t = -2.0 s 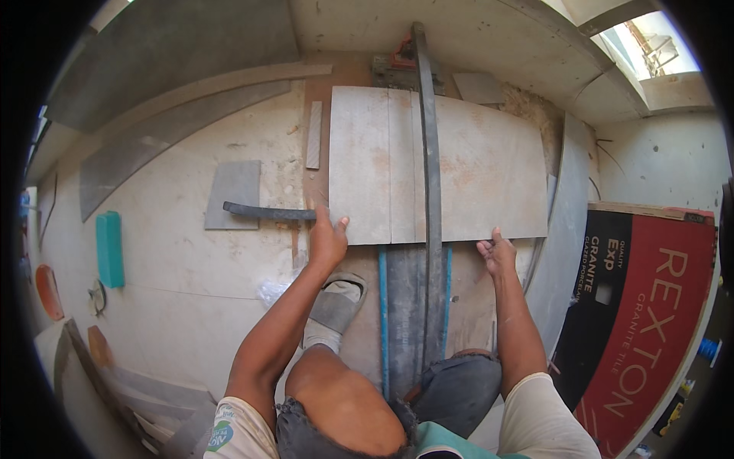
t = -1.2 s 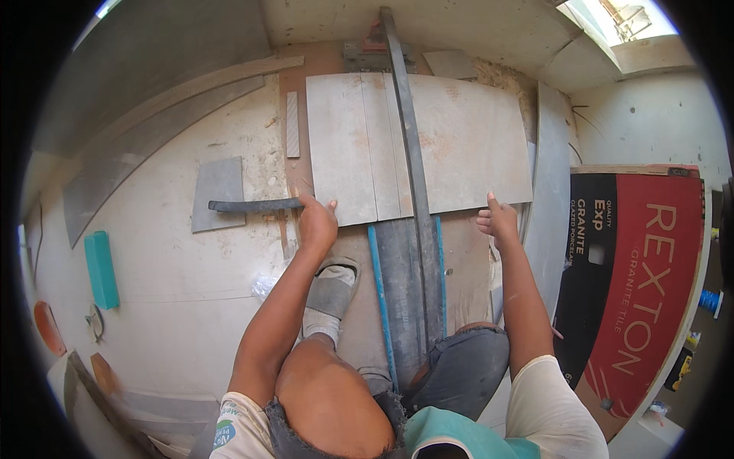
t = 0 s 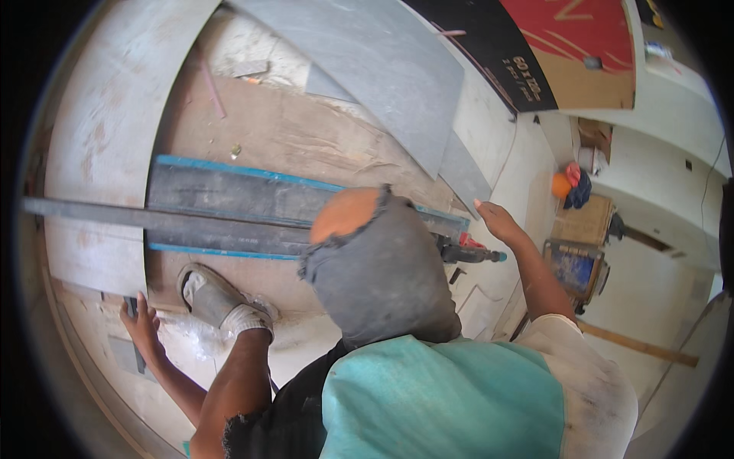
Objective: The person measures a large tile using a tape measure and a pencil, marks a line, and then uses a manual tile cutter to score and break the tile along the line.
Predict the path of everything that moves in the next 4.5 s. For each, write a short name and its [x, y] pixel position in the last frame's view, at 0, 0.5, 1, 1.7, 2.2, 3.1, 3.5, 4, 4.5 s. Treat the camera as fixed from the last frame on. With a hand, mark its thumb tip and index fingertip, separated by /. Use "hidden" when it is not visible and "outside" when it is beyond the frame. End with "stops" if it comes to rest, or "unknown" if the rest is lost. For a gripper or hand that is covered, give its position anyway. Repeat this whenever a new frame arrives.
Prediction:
large beige marked tile: [109, 138] [112, 134] [112, 134] [119, 128] [121, 135] [119, 136] [116, 154] [117, 160] [121, 161]
tile cutter sliding lever handle: [464, 252] [451, 256] [436, 247] [233, 223] [222, 216] [243, 236] stops
long blue-gray tile strip: [367, 63] [367, 63] [367, 63] [367, 63] [367, 63] [367, 63] [367, 63] outside outside
right hand: [476, 203]/[476, 207] [473, 246]/[470, 252] [461, 240]/[461, 244] [313, 244]/[341, 210] [293, 235]/[325, 221] [345, 156]/[345, 125] [332, 92]/[350, 61] [319, 65]/[337, 35] [317, 67]/[336, 35]

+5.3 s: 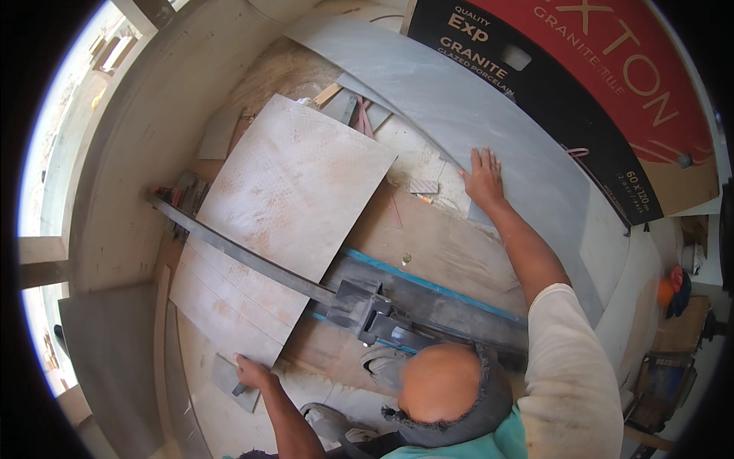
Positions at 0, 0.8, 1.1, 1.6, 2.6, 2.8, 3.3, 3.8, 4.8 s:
large beige marked tile: [275, 229] [278, 228] [281, 227] [274, 229] [269, 216] [267, 227] [287, 222] [281, 213] [272, 216]
long blue-gray tile strip: [464, 115] [473, 117] [479, 111] [477, 116] [442, 95] stops
left hand: [233, 354]/[247, 357] [236, 354]/[246, 360] [235, 354]/[250, 359] [233, 355]/[247, 361] [263, 337]/[264, 345] [245, 324]/[240, 326] [243, 305]/[245, 306] [235, 297]/[240, 298] [235, 286]/[237, 287]
right hand: [465, 172]/[478, 147] [420, 130]/[430, 113] [422, 126]/[434, 109] [473, 176]/[482, 158] [423, 147]/[436, 139] [377, 139]/[390, 143] [394, 132]/[401, 135] [385, 120]/[393, 124] [464, 289]/[464, 280]

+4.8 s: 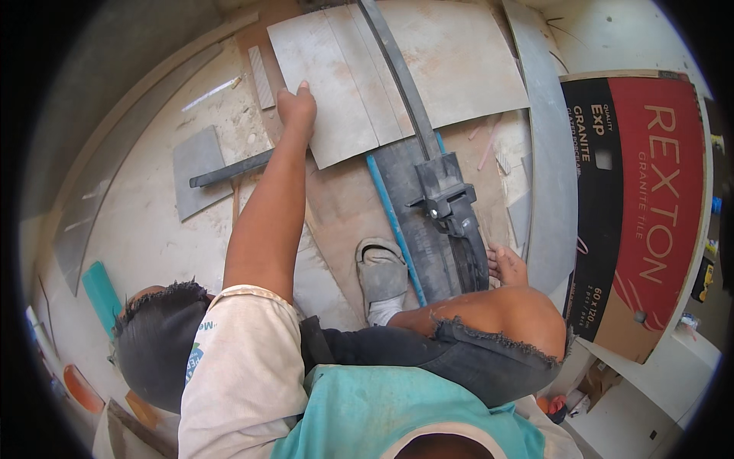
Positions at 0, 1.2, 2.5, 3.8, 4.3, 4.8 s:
large beige marked tile: [401, 71] [400, 72] [400, 87] [397, 67] stops
right hand: [499, 244]/[489, 243] [469, 111]/[468, 117] [498, 277]/[503, 267] [500, 307]/[503, 299] [490, 313]/[492, 310] [481, 310]/[483, 310]

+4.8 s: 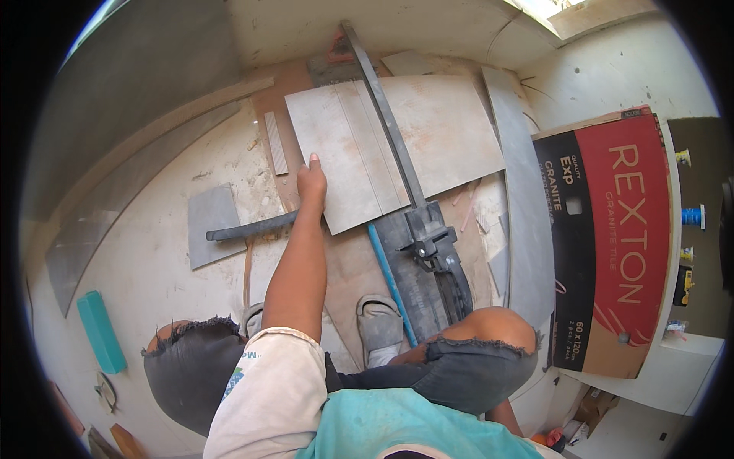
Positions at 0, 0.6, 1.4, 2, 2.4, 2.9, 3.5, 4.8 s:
large beige marked tile: [397, 145] [398, 144] [395, 142] [403, 140] [403, 148] [407, 148] [410, 143] [412, 142]
left hand: [314, 154]/[312, 167] [311, 152]/[313, 165] [305, 158]/[307, 169] [306, 160]/[310, 169] [322, 158]/[325, 173] [336, 157]/[331, 170] [341, 153]/[332, 161] [344, 153]/[334, 162]
right hand: [472, 353]/[473, 353] [465, 348]/[465, 350] [471, 180]/[470, 184] [479, 171]/[477, 175] [484, 176]/[483, 180] [489, 175]/[486, 179] [479, 268]/[474, 266] [454, 183]/[454, 189]

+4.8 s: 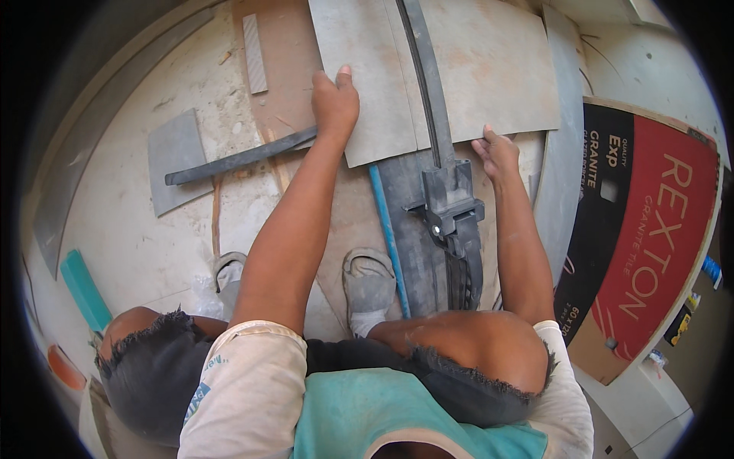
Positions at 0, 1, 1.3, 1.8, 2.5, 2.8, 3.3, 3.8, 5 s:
large beige marked tile: [442, 67] [444, 66] [441, 68] [440, 61] [439, 58] [442, 62] [430, 69] [440, 75] [451, 89]
tile cutter sliding lever handle: [466, 247] [466, 247] [466, 247] [466, 247] [466, 247] [466, 247] [470, 241] [486, 209] [495, 176]
left hand: [346, 68]/[332, 79] [344, 71]/[336, 82] [344, 76]/[336, 87] [343, 74]/[335, 83] [342, 74]/[332, 85] [348, 67]/[337, 78] [348, 78]/[322, 80] [365, 99]/[345, 87] [381, 107]/[375, 102]
right hand: [485, 126]/[484, 132] [489, 181]/[480, 185] [489, 132]/[485, 137] [491, 120]/[485, 129] [488, 126]/[482, 133] [493, 128]/[491, 137] [482, 305]/[477, 300] [494, 299]/[501, 302] [498, 239]/[508, 250]

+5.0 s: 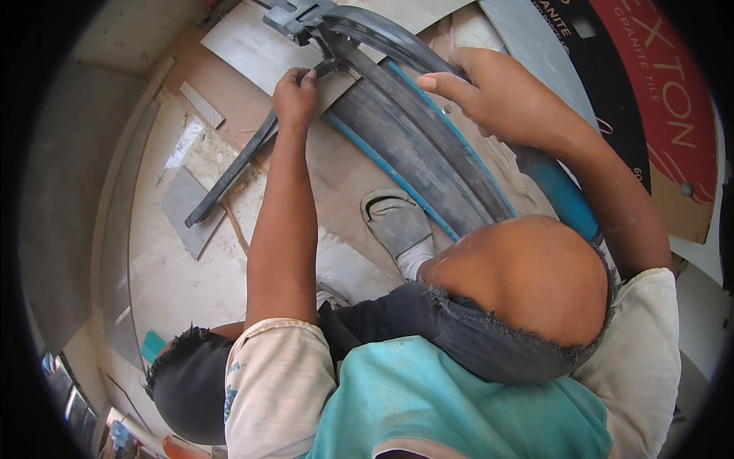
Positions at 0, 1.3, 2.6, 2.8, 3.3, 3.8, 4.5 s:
large beige marked tile: [327, 25] [327, 25] [327, 25] [327, 25] [329, 22] [322, 18] [316, 14]
tile cutter sliding lever handle: [404, 46] [382, 19] [375, 29] [372, 34] [369, 41] [329, 13] outside
left hand: [312, 74]/[308, 75] [345, 75]/[337, 84] [299, 54]/[282, 49] [294, 59]/[277, 53] [276, 83]/[263, 89] [280, 84]/[273, 87] [285, 83]/[277, 87]
right hand: [423, 80]/[465, 95] [406, 51]/[453, 74] [409, 82]/[431, 89] [414, 90]/[438, 86] [443, 126]/[463, 122] [401, 76]/[422, 81] [345, 26]/[377, 34]

